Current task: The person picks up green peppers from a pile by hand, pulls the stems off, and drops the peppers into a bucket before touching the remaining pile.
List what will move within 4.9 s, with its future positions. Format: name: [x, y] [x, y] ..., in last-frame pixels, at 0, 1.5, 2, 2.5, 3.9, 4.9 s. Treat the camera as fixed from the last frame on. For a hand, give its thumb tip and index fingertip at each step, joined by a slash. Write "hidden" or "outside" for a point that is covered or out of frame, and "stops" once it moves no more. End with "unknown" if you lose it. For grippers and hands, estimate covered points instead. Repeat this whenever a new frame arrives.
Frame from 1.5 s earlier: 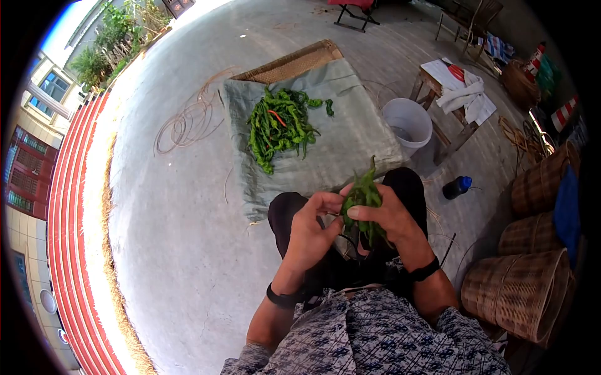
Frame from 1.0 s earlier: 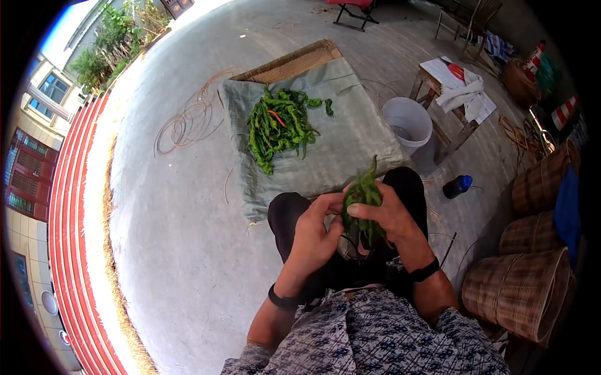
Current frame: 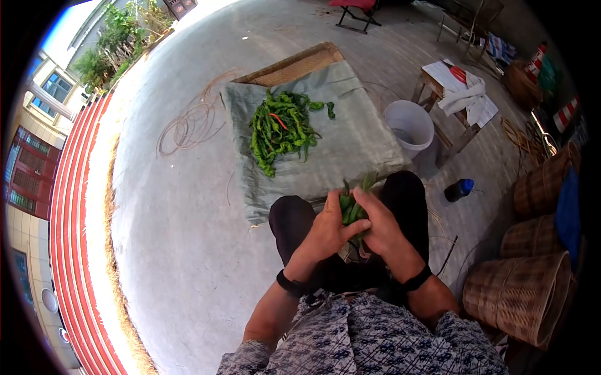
bunch of green peppers: [354, 208] [335, 191] [334, 193] [327, 195] [334, 197] [350, 201]
left hand: [366, 221]/[344, 194] [346, 207]/[333, 184] [338, 201]/[332, 184] [333, 200]/[330, 189] [349, 210]/[339, 191] [343, 204]/[342, 194]
right hand: [359, 188]/[350, 192] [350, 201]/[348, 182] [353, 201]/[350, 181] [372, 189]/[372, 175] [372, 185]/[377, 180] [357, 196]/[356, 188]

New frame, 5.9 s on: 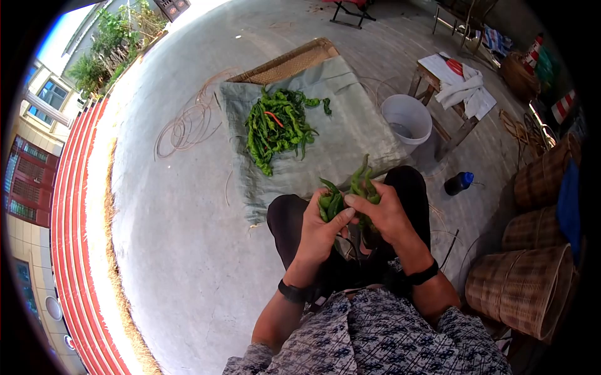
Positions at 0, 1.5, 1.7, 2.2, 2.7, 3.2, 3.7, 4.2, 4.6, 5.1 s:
bunch of green peppers: [349, 197] [358, 195] [354, 197] [373, 189] [364, 195] [330, 205] [341, 198] [400, 176] [414, 174] [390, 190]
left hand: [350, 209]/[342, 199] [346, 211]/[333, 199] [349, 214]/[337, 201] [328, 204]/[321, 196] [300, 196]/[325, 202] [308, 208]/[314, 206] [322, 195]/[330, 197] [297, 172]/[308, 172] [293, 179]/[316, 169] [300, 187]/[318, 177]
right hand: [349, 197]/[351, 195] [353, 201]/[360, 189] [344, 206]/[352, 193] [359, 195]/[361, 188] [345, 204]/[356, 192] [313, 225]/[328, 200] [330, 207]/[329, 193] [395, 171]/[392, 161] [409, 172]/[406, 163] [379, 197]/[378, 185]

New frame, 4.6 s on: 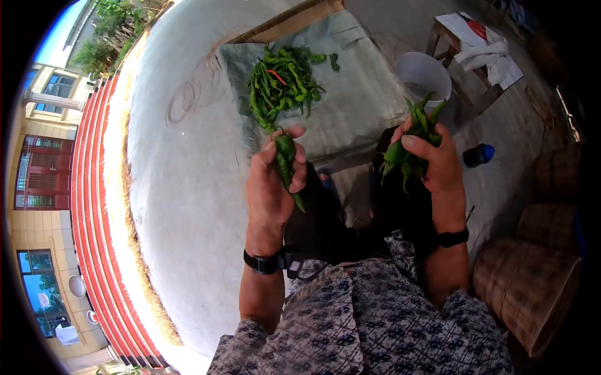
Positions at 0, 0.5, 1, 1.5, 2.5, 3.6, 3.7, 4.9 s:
bunch of green peppers: [415, 141] [382, 159] [352, 158] [343, 157] [366, 158] [334, 176] [335, 173] [333, 165]
left hand: [268, 144]/[298, 131] [276, 153]/[300, 140] [291, 162]/[309, 148] [328, 170]/[319, 140] [287, 166]/[305, 151] [296, 154]/[321, 138] [301, 156]/[323, 139] [356, 183]/[332, 144]
right hand: [408, 138]/[406, 127] [366, 167]/[369, 151] [336, 172]/[339, 153] [328, 167]/[333, 149] [352, 170]/[351, 147] [318, 196]/[316, 160] [320, 186]/[321, 154] [344, 148]/[326, 143]

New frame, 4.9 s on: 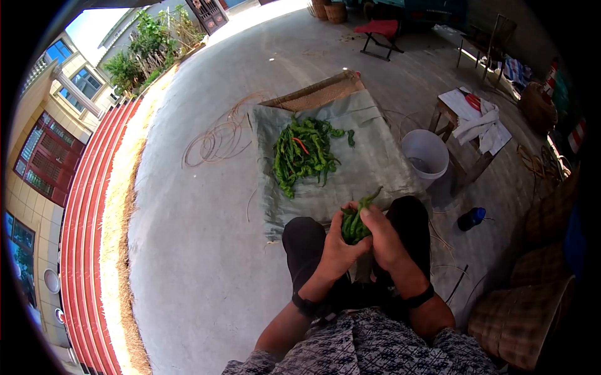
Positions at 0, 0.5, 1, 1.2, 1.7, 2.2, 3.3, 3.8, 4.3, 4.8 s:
bunch of green peppers: [355, 223] [354, 223] [343, 217] [343, 216] [342, 218] [347, 220] [346, 222] [354, 219] [343, 220] [343, 220]
left hand: [372, 238]/[354, 207] [371, 238]/[349, 207] [355, 231]/[347, 206] [353, 231]/[349, 207] [353, 231]/[349, 211] [353, 230]/[354, 212] [356, 230]/[353, 213] [366, 234]/[356, 214] [352, 223]/[350, 214] [348, 229]/[347, 209]
right hand: [366, 210]/[351, 205] [365, 208]/[352, 205] [369, 207]/[355, 204] [365, 210]/[359, 203] [395, 195]/[400, 186] [363, 216]/[362, 210] [375, 215]/[382, 216] [360, 223]/[364, 215] [379, 208]/[377, 205] [378, 211]/[377, 210]

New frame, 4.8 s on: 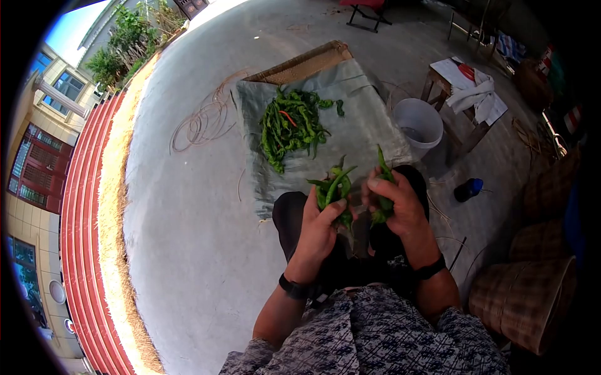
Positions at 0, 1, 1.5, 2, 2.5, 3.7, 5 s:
bunch of green peppers: [335, 191] [376, 190] [356, 192] [357, 191] [363, 190] [352, 193] [366, 187]
left hand: [341, 201]/[339, 180] [335, 195]/[331, 184] [336, 197]/[334, 179] [340, 197]/[338, 183] [326, 197]/[328, 178] [334, 197]/[325, 182] [319, 195]/[324, 181]
right hand: [374, 180]/[372, 179] [374, 180]/[367, 174] [353, 195]/[353, 185] [352, 194]/[356, 181] [360, 194]/[360, 181] [346, 196]/[353, 188] [360, 189]/[360, 177]

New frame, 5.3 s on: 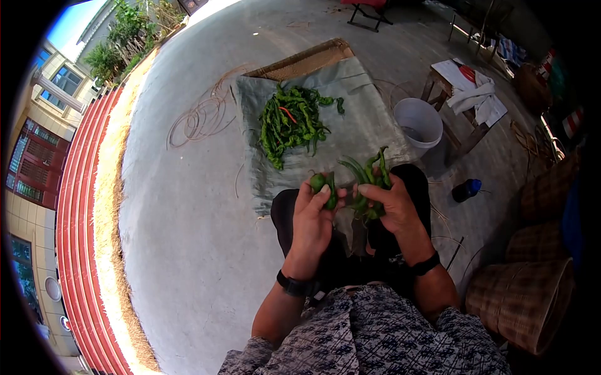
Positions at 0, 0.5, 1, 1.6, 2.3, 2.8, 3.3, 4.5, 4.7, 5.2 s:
bunch of green peppers: [368, 186] [358, 188] [358, 190] [357, 191] [372, 183] [369, 186] [369, 185] [337, 198] [332, 200] [331, 204]
left hand: [326, 188]/[325, 176] [341, 193]/[333, 180] [342, 194]/[329, 182] [340, 194]/[329, 185] [338, 197]/[330, 175] [340, 196]/[317, 183] [347, 208]/[346, 180] [341, 194]/[346, 182] [332, 189]/[340, 183] [320, 187]/[333, 184]
right hand: [363, 188]/[364, 175] [349, 199]/[352, 180] [355, 200]/[354, 183] [348, 202]/[350, 182] [361, 197]/[360, 178] [358, 206]/[354, 181] [356, 200]/[361, 181] [338, 220]/[341, 174] [335, 224]/[337, 176] [333, 223]/[332, 179]

